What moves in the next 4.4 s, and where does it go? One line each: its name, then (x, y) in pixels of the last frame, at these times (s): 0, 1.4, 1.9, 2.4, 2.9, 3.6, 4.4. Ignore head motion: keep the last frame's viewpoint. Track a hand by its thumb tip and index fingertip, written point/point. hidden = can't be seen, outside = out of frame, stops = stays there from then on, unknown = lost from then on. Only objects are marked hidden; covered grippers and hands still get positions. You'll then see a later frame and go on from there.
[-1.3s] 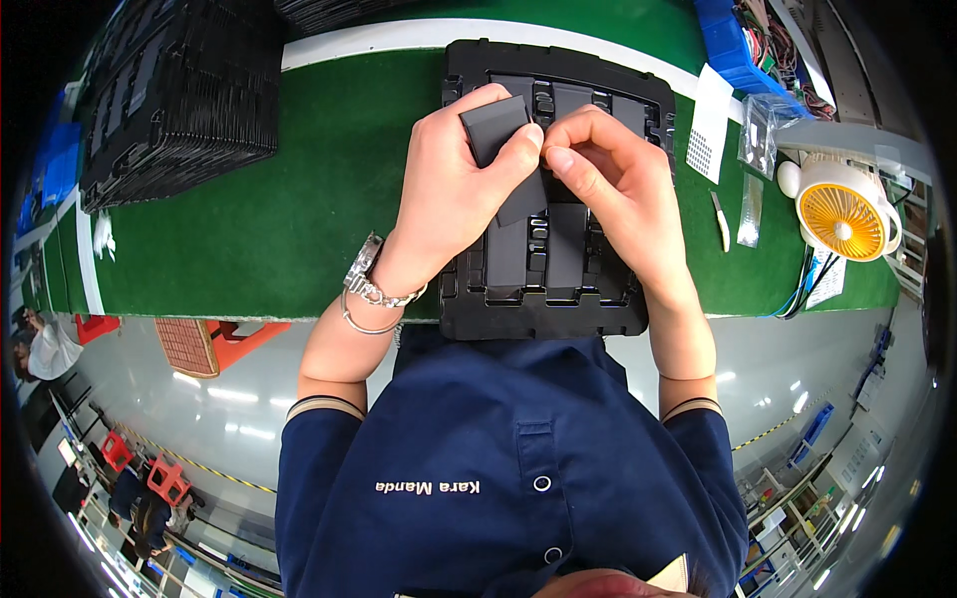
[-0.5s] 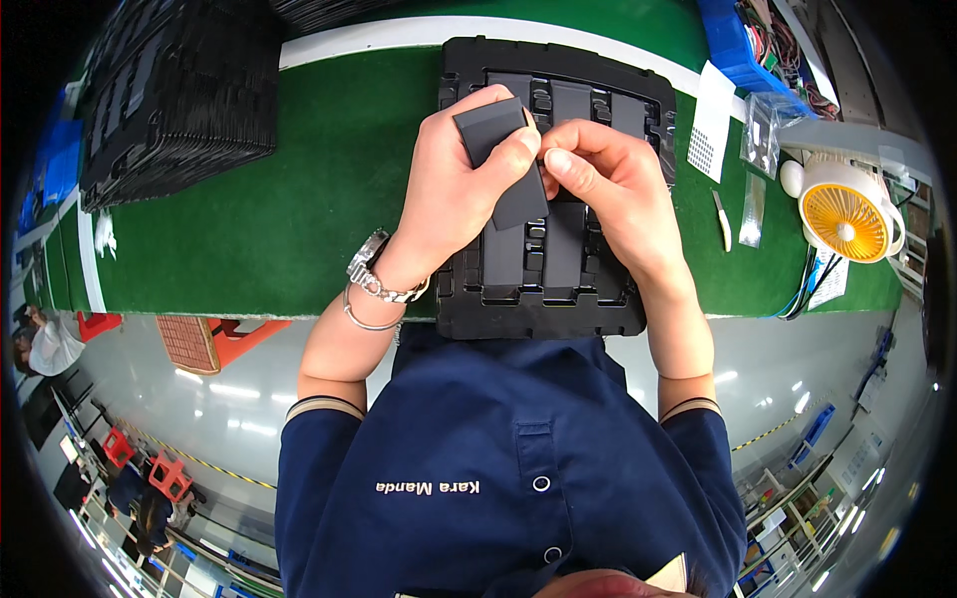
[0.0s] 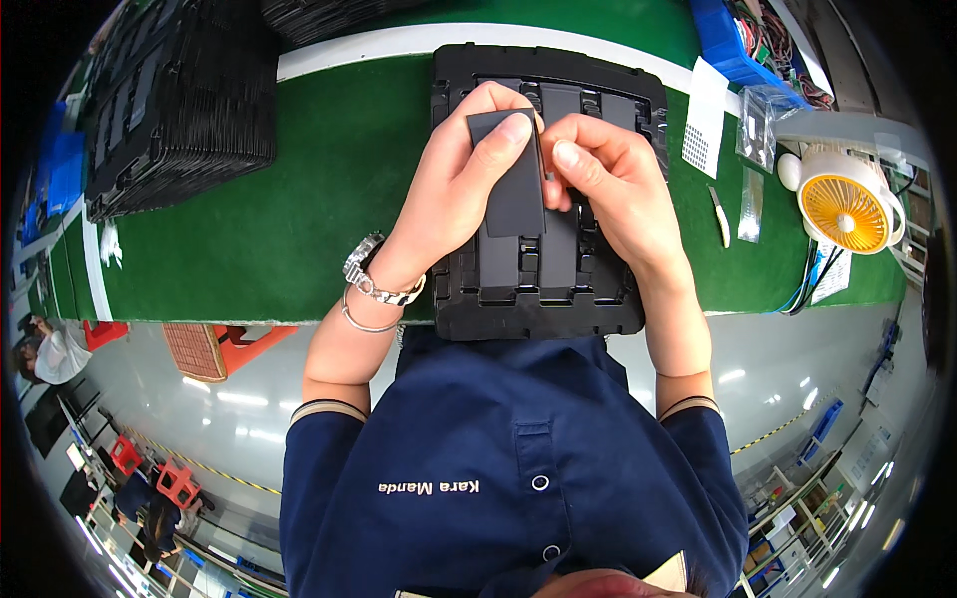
black plastic tray: (544, 197) (551, 185) outside outside outside outside hidden
dark gray flat battery: (510, 172) (605, 242) outside outside outside outside hidden
dark gray flat battery: hidden hidden (500, 123) (500, 123) (500, 123) (440, 135) (439, 147)
left hand: (533, 123)/(536, 134) (450, 250)/(413, 172) outside outside outside (410, 70)/(469, 108) (454, 98)/(452, 126)
right hand: (549, 148)/(542, 171) (626, 281)/(629, 270) (684, 256)/(690, 247) (678, 253)/(681, 246) (600, 196)/(605, 171) (483, 172)/(458, 141) (471, 165)/(477, 167)

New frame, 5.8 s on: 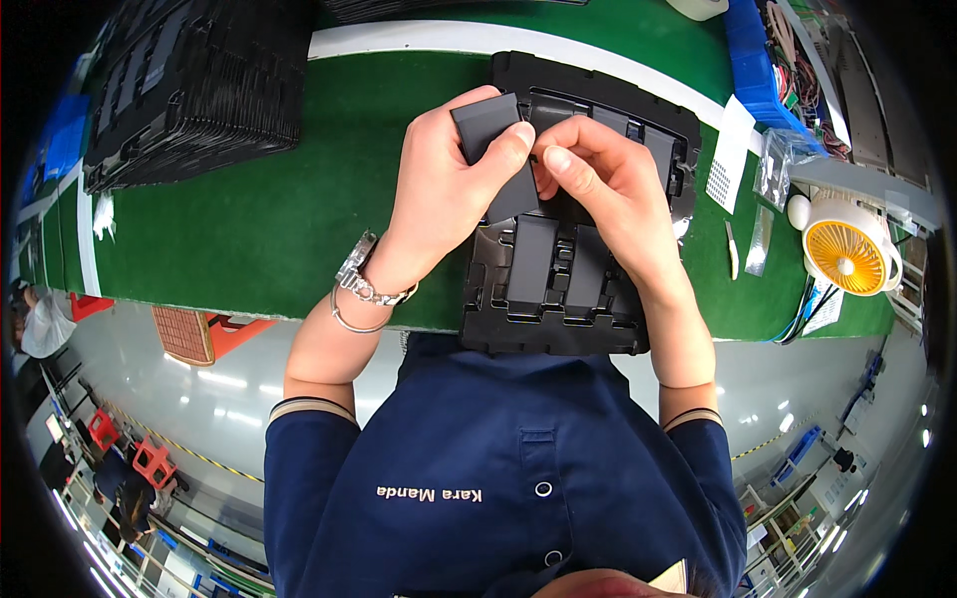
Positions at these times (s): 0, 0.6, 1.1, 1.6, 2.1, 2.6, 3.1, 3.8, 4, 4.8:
dark gray flat battery: (498, 157) (500, 166) (524, 179) (536, 191) (546, 146) (563, 135) stops
dark gray flat battery: (609, 123) (609, 123) (609, 123) (609, 123) (609, 123) (627, 100) (497, 167) (500, 175) (516, 182) (563, 178)
left hand: (530, 130)/(506, 152) (534, 144)/(526, 161) (548, 129)/(530, 157) (547, 132)/(534, 133) (547, 175)/(553, 121) (582, 169)/(568, 124) (527, 125)/(517, 147) (532, 142)/(523, 155) (542, 132)/(545, 138) (562, 150)/(529, 136)
right hand: (544, 153)/(538, 167) (543, 159)/(538, 183) (548, 160)/(552, 182) (558, 152)/(550, 112) (605, 139)/(607, 85) (656, 124)/(661, 113) (561, 151)/(549, 157) (544, 161)/(542, 184) (556, 151)/(550, 173) (582, 153)/(578, 113)

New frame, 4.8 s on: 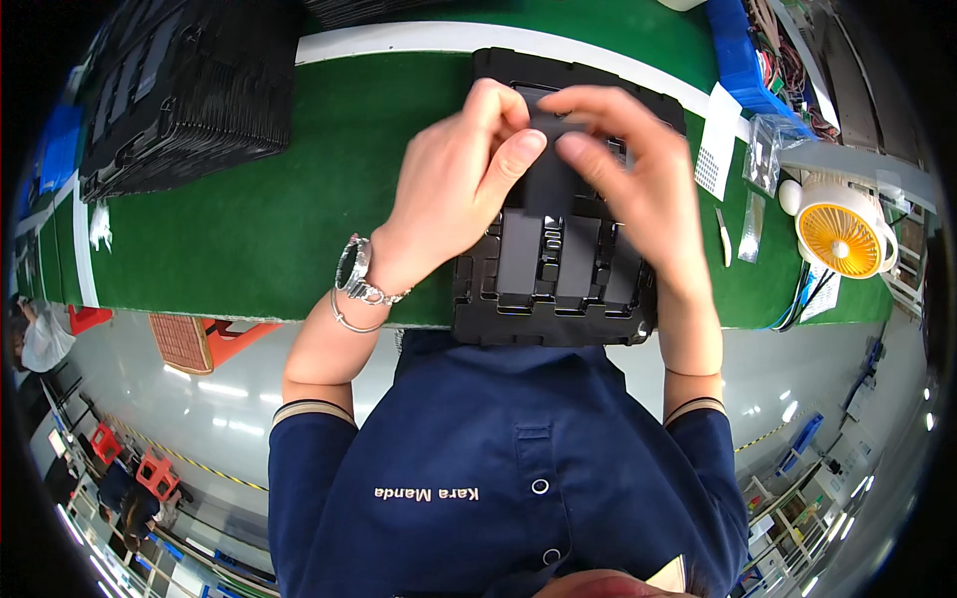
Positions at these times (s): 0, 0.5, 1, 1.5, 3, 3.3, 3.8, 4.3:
dark gray flat battery: (547, 167) (592, 138) stops
dark gray flat battery: (638, 135) (638, 135) (690, 131) (480, 167) (534, 208) (704, 153) (641, 155) (642, 156)
left hand: (546, 140)/(513, 129) (534, 168)/(542, 126) (561, 164)/(565, 141) (509, 113)/(504, 145) (556, 153)/(538, 157) (567, 174)/(571, 133) (578, 174)/(605, 139) (524, 155)/(533, 124)
right hand: (566, 143)/(561, 104) (635, 126)/(638, 97) (682, 135)/(686, 120) (572, 159)/(571, 148) (544, 195)/(546, 149) (690, 160)/(696, 144) (646, 192)/(652, 179) (528, 268)/(529, 246)

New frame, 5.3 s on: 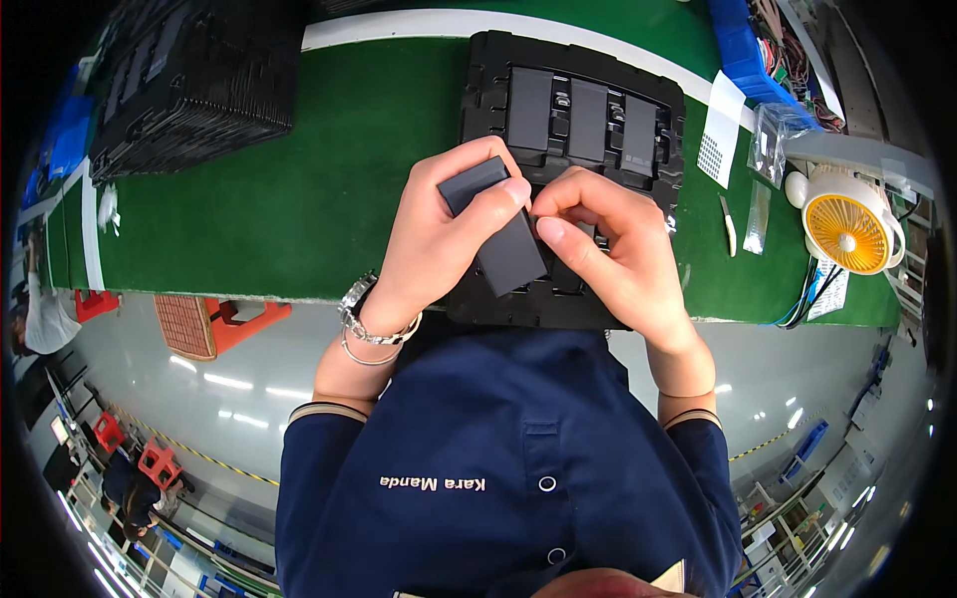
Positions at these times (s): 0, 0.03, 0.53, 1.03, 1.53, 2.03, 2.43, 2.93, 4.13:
dark gray flat battery: (496, 226) (496, 226) (495, 224) (507, 234) (518, 256) (509, 229) (519, 233) hidden hidden
dark gray flat battery: (576, 247) (576, 247) (576, 247) (576, 247) (576, 247) (576, 247) (623, 202) (525, 218) (545, 248)
left hand: (521, 188)/(508, 204) (520, 190)/(507, 205) (520, 195)/(509, 203) (532, 183)/(521, 202) (548, 204)/(521, 223) (518, 201)/(507, 187) (550, 226)/(532, 189) (560, 187)/(544, 201) (575, 202)/(558, 226)
right hand: (546, 225)/(544, 218) (543, 224)/(543, 217) (537, 208)/(531, 228) (554, 201)/(544, 220) (546, 239)/(544, 243) (573, 279)/(572, 213) (630, 218)/(633, 198) (589, 221)/(577, 218) (570, 233)/(574, 245)

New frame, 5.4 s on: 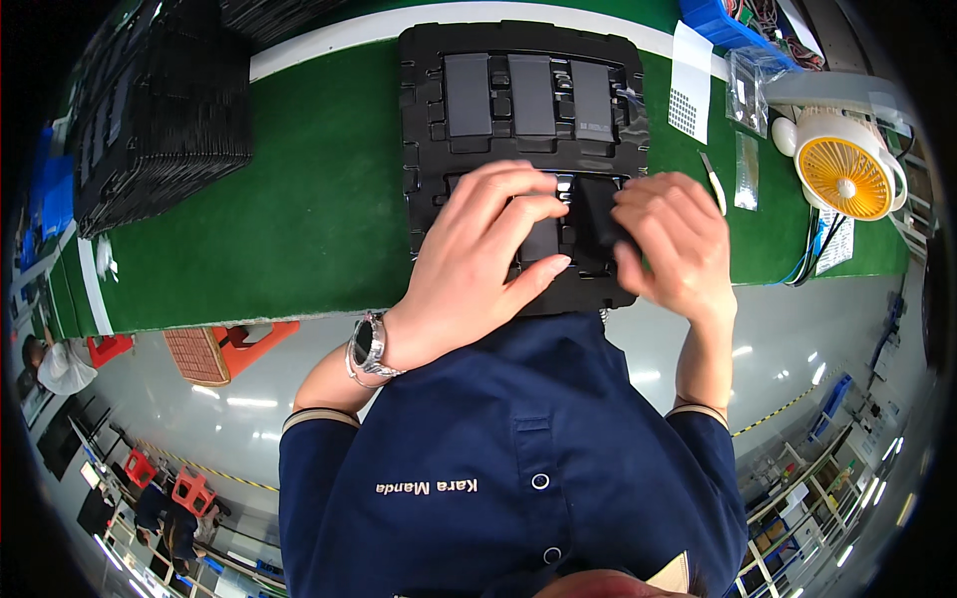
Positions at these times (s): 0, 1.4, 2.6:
dark gray flat battery: (598, 214) (488, 223) (602, 220)
left hand: (552, 262)/(556, 211) (515, 181)/(509, 196) (378, 145)/(402, 144)
right hand: (627, 236)/(626, 207) (532, 206)/(525, 221) (625, 254)/(627, 249)

